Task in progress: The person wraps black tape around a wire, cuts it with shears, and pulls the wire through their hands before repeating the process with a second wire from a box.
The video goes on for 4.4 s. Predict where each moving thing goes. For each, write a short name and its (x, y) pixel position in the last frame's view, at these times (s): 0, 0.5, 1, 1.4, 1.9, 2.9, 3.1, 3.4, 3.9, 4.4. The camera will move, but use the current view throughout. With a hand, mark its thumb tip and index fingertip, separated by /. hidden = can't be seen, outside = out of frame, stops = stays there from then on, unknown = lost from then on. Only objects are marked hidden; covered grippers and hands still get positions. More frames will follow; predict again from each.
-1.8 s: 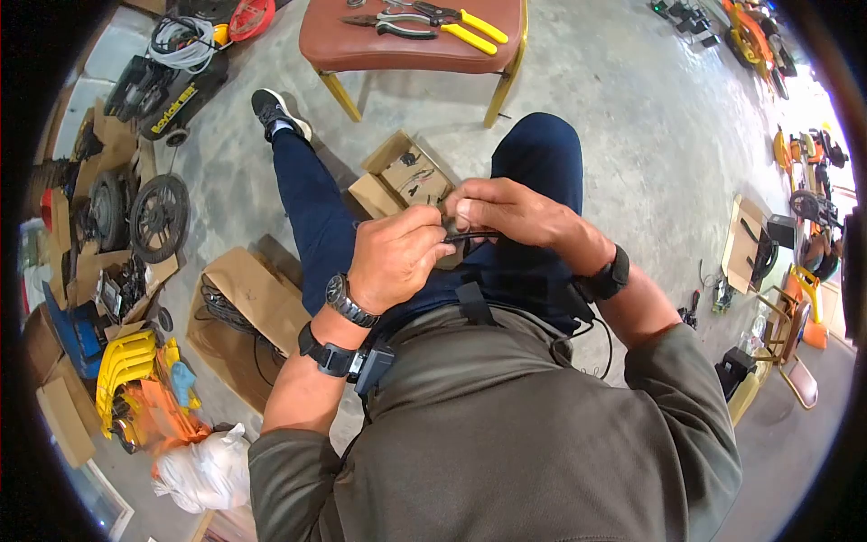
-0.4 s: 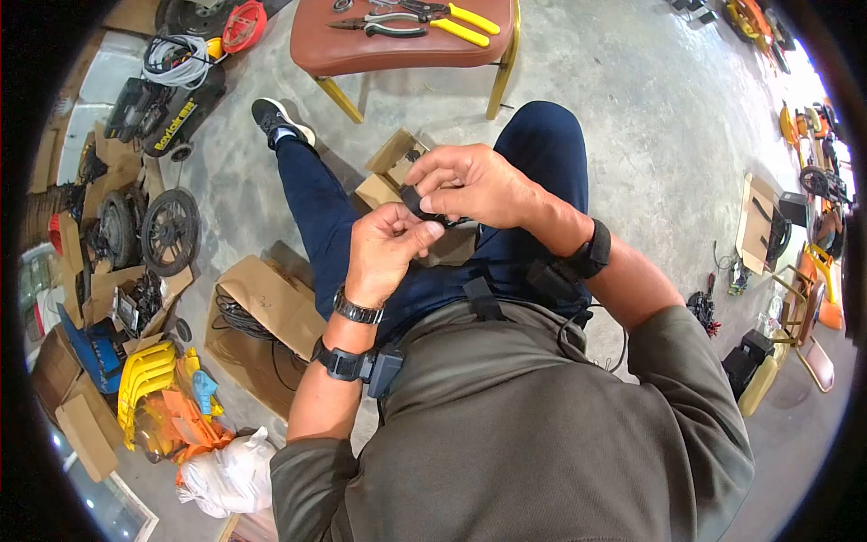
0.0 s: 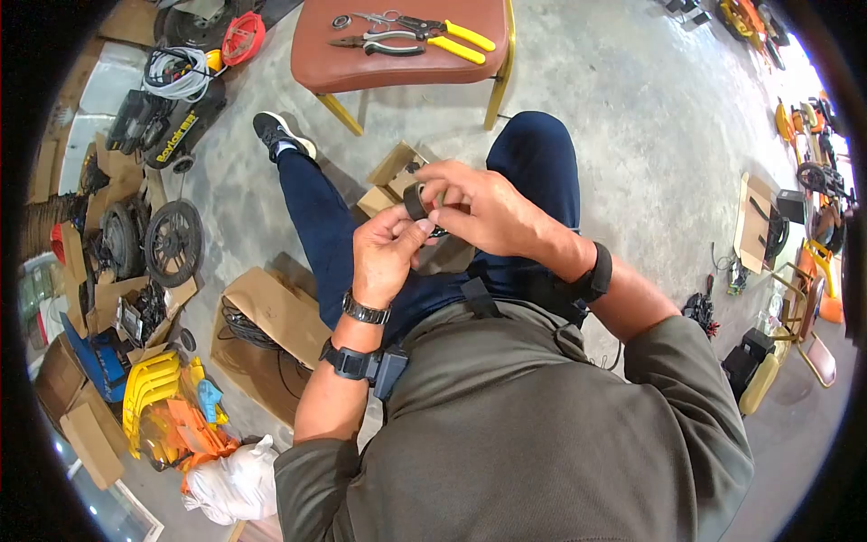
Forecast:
black electrical tape roll: (416, 202) (415, 190) (411, 193) (417, 194) (421, 194) (423, 185) (419, 185) (413, 189) (411, 196) (434, 250)
left hand: (430, 221)/(430, 211) (423, 207)/(419, 204) (420, 207)/(416, 203) (427, 218)/(423, 208) (429, 218)/(424, 204) (431, 229)/(427, 227) (432, 223)/(428, 222) (436, 230)/(430, 232) (431, 232)/(427, 237) (427, 229)/(435, 209)
right hand: (442, 217)/(424, 182) (444, 226)/(449, 212) (444, 229)/(456, 222) (452, 222)/(469, 238) (455, 227)/(468, 237) (438, 203)/(433, 201) (441, 208)/(432, 197) (431, 203)/(425, 191) (435, 217)/(427, 201) (459, 258)/(447, 248)

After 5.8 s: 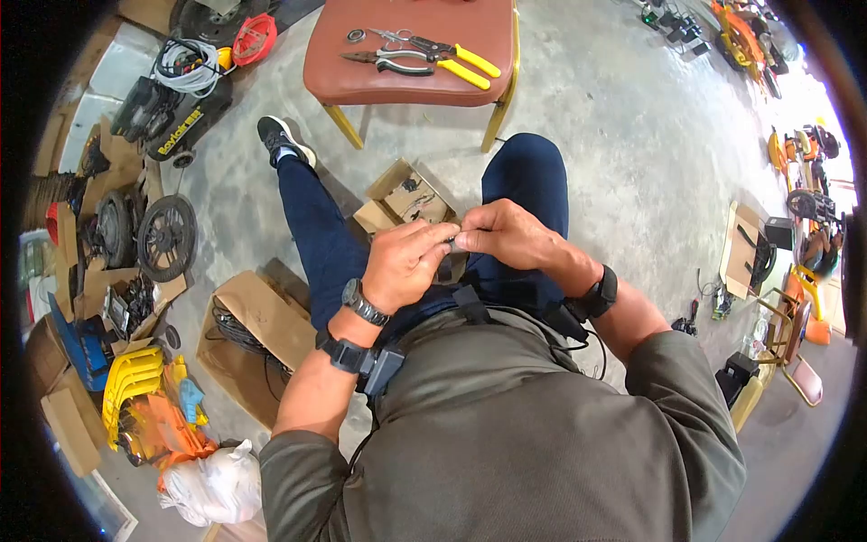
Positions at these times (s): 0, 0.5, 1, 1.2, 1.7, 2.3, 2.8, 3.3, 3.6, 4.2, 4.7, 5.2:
black electrical tape roll: (451, 266) (452, 218) (432, 223) (422, 216) (419, 233) (382, 239) (382, 221) (426, 228) (452, 239) (463, 238) (458, 236) (455, 237)
black cable with connectors: (452, 241) (442, 203) (435, 201) (427, 197) (428, 218) (414, 237) (416, 221) (434, 219) (453, 225) (460, 220) (455, 216) (452, 218)
small silver scissors: (393, 35) (393, 35) (393, 35) (393, 35) (393, 35) (393, 35) (381, 22) (489, 159) (501, 253) (491, 240) (484, 235) (479, 238)
left hand: (442, 250)/(450, 229) (433, 257)/(423, 224) (433, 216)/(423, 178) (433, 220)/(413, 172) (427, 235)/(399, 178) (420, 255)/(402, 193) (417, 239)/(415, 196) (436, 237)/(415, 178) (452, 244)/(428, 184) (462, 242)/(439, 180) (458, 243)/(435, 181) (455, 244)/(431, 182)
right hand: (459, 243)/(464, 248) (462, 210)/(466, 219) (452, 206)/(457, 221) (447, 200)/(451, 217) (448, 196)/(447, 198) (413, 41)/(409, 39) (391, 24)/(387, 24) (515, 184)/(493, 170) (527, 273)/(511, 255) (518, 265)/(506, 239) (512, 257)/(500, 236) (508, 258)/(496, 243)

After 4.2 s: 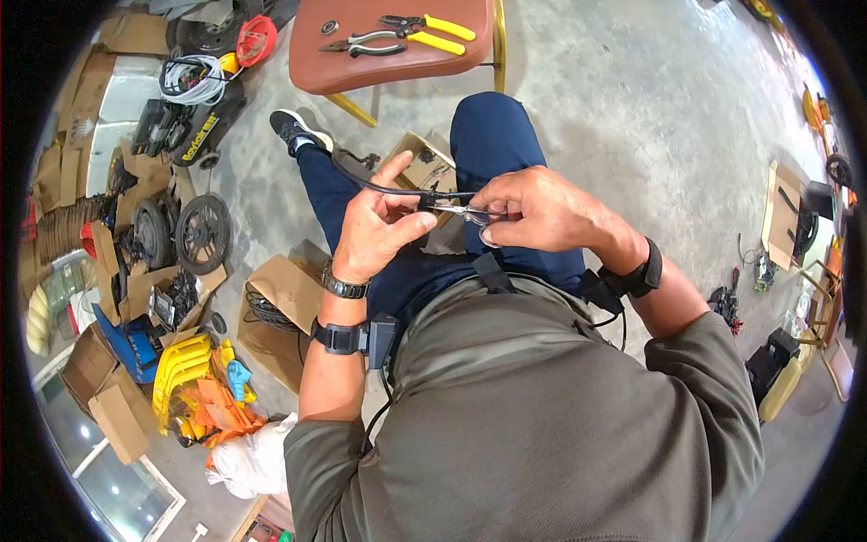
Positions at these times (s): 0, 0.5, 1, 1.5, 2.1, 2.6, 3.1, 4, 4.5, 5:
black electrical tape roll: (421, 217) (417, 215) (414, 216) (409, 218) (407, 217) (393, 225) (350, 148) (297, 50) stops
black cable with connectors: (432, 195) (427, 192) (423, 195) (419, 198) (419, 185) (412, 199) (423, 173) (447, 139) (438, 143) (420, 165)
small silver scissors: (467, 213) (459, 208) (455, 212) (446, 214) (448, 110) (406, 2) stops
left hand: (432, 219)/(409, 157) (428, 219)/(406, 159) (425, 221)/(402, 160) (416, 222)/(397, 160) (415, 224)/(404, 178) (416, 235)/(401, 178) (421, 248)/(422, 223) (313, 46)/(294, 29) (391, 180)/(391, 156) (397, 181)/(402, 159)
right hand: (494, 238)/(483, 211) (483, 231)/(474, 208) (479, 231)/(471, 216) (466, 231)/(459, 216) (467, 121)/(457, 108) outside (444, 179)/(446, 182) (461, 141)/(468, 150) (456, 146)/(464, 161) (441, 168)/(450, 182)

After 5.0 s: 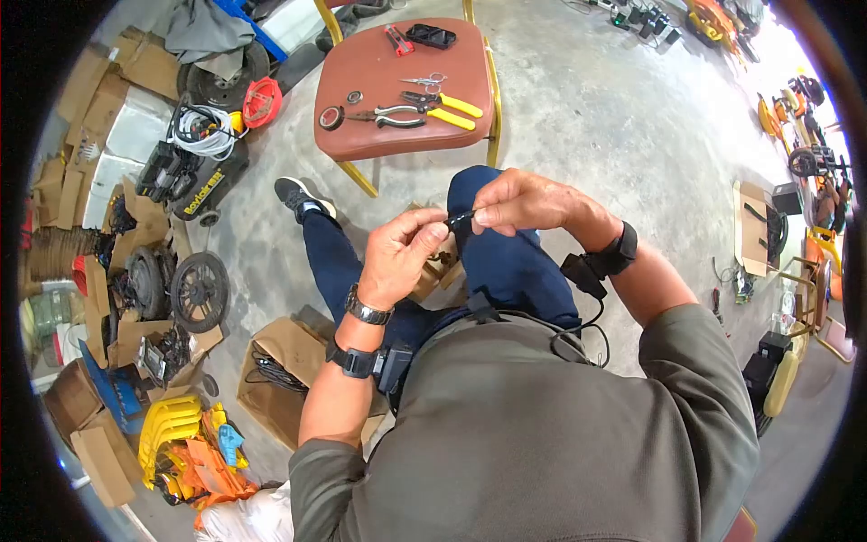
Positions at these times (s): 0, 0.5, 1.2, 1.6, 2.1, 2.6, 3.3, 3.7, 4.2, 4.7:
black cable with connectors: (459, 218) (447, 239) (436, 241) (428, 241) (447, 224) (436, 242) (452, 202) (410, 196) (407, 234) (401, 260)
left hand: (441, 231)/(442, 214) (443, 252)/(434, 244) (421, 246)/(418, 240) (424, 229)/(420, 222) (421, 245)/(416, 242) (418, 255)/(413, 247) (399, 222)/(386, 217) (313, 246)/(299, 244) (318, 285)/(303, 294) (319, 304)/(293, 287)
right hand: (478, 219)/(482, 232) (465, 242)/(465, 245) (450, 244)/(457, 260) (445, 254)/(448, 268) (456, 238)/(444, 217) (459, 239)/(458, 253) (490, 199)/(497, 209) (550, 160)/(559, 167) (556, 175)/(559, 171) (553, 184)/(543, 164)

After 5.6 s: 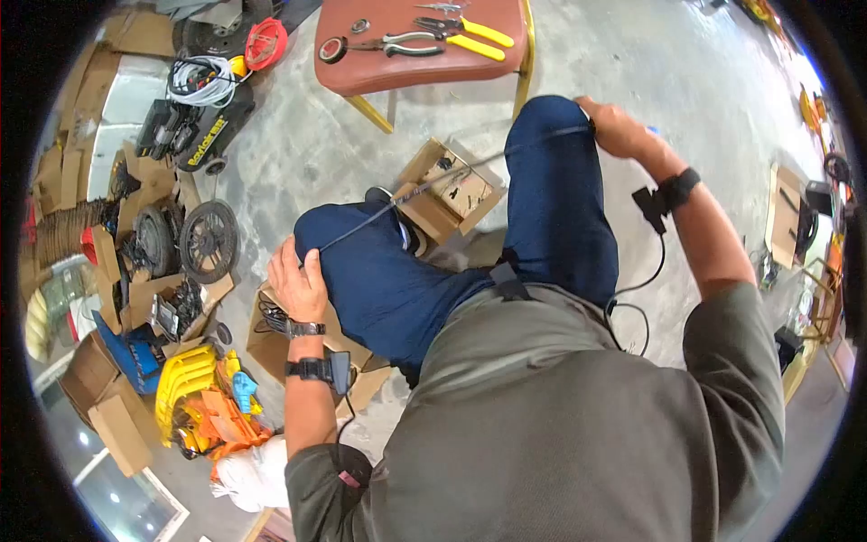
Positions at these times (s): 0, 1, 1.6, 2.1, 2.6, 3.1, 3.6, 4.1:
black cable with connectors: (406, 198) (455, 203) (462, 219) (472, 204) (474, 196) (486, 193) (449, 195) (435, 195)
left hand: (311, 251)/(291, 237) (389, 258)/(381, 246) (401, 249)/(390, 242) (413, 244)/(412, 236) (402, 236)/(410, 226) (441, 230)/(433, 228) (410, 225)/(409, 221) (393, 225)/(391, 219)
right hand: (586, 121)/(574, 105) (491, 207)/(490, 190) (513, 223)/(529, 214) (524, 211)/(530, 200) (519, 205)/(525, 195) (530, 189)/(529, 190) (539, 155)/(547, 163) (504, 187)/(490, 162)

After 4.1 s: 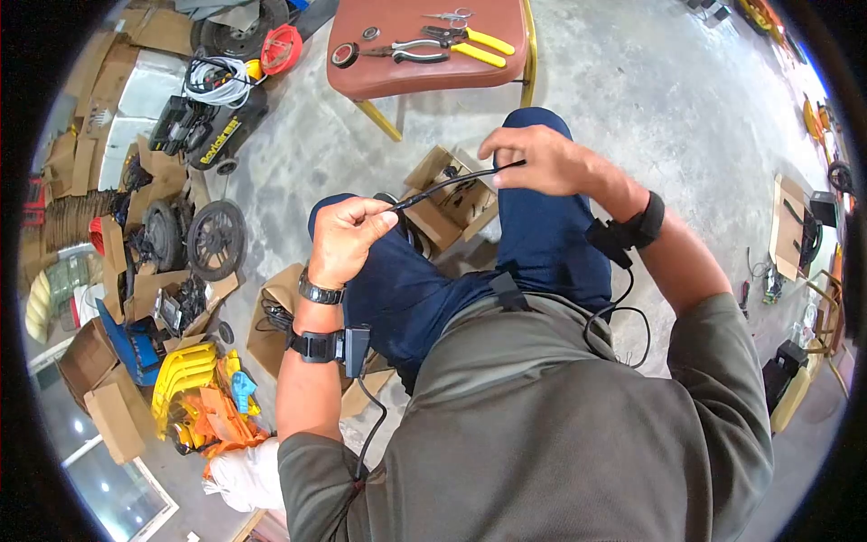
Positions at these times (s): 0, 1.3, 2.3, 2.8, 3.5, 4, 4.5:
black cable with connectors: (433, 190) (413, 211) (441, 191) (446, 179) (431, 193) (409, 207) (409, 207)
left hand: (392, 217)/(391, 212) (406, 225)/(399, 216) (378, 236)/(368, 239) (321, 246)/(305, 253) (289, 243)/(287, 238) (287, 255)/(287, 252) (289, 259)/(288, 257)
right hand: (500, 183)/(487, 160) (438, 206)/(433, 197) (512, 177)/(519, 172) (578, 146)/(584, 138) (563, 124)/(561, 122) (547, 125)/(544, 119) (553, 122)/(549, 122)

